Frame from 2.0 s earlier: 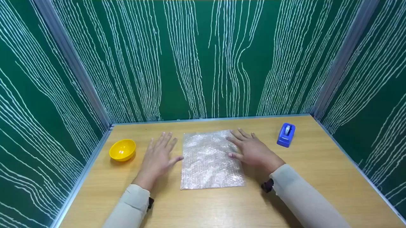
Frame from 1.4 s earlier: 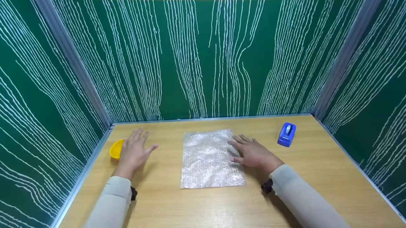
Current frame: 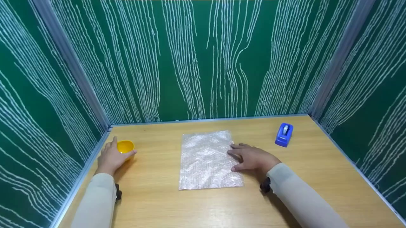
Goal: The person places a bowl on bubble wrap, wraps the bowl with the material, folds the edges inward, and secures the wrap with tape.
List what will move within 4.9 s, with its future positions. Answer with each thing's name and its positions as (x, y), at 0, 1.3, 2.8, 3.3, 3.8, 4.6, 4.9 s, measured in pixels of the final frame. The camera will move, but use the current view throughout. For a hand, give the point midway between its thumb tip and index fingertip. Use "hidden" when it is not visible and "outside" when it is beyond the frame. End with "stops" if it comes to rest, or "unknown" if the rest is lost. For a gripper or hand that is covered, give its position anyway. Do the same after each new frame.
small yellow bowl: (124, 149) (125, 149) (188, 142) (204, 144) (210, 149) (212, 152) (212, 153)
left hand: (134, 142) (133, 149) (197, 142) (215, 145) (218, 147) (221, 150) (220, 151)

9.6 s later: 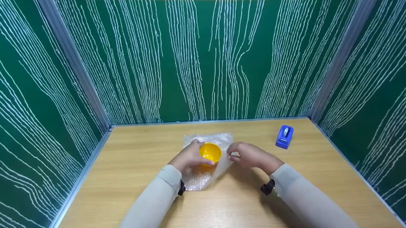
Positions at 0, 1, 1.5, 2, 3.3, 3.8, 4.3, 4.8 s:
left hand: (218, 152) (214, 144) (215, 146) stops
right hand: (235, 157) (222, 149) (220, 148) (219, 148) (240, 139) (239, 141) (240, 142) (237, 137)

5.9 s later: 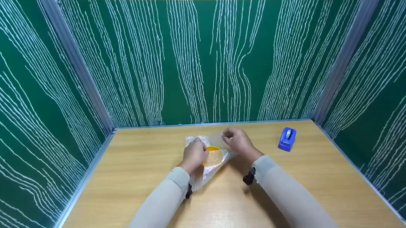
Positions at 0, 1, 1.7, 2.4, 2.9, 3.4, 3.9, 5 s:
clear bubble wrap sheet: (211, 161) (209, 163) (209, 162) (204, 163) stops
left hand: (215, 152) (215, 152) (216, 151) (196, 142) (193, 140) (192, 140) (195, 144) (204, 141)
right hand: (231, 136) (224, 151) (225, 160) stops

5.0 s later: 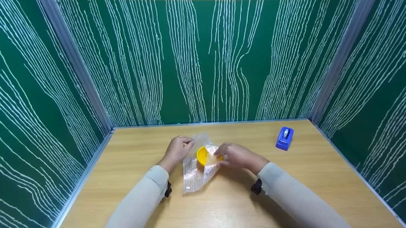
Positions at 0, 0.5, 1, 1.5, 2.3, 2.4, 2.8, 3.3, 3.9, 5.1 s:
left hand: (203, 140) (216, 146) (220, 153) (221, 156) (212, 160) (211, 160) (203, 168) (198, 181) (199, 188) (204, 165)

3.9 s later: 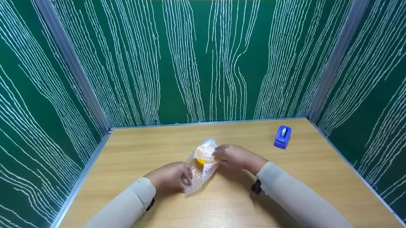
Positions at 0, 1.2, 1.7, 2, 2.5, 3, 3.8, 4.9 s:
clear bubble wrap sheet: (203, 164) (205, 158) stops
left hand: (197, 188) (202, 165) (210, 155) (213, 151) (213, 151) (213, 154) (204, 156) (206, 153)

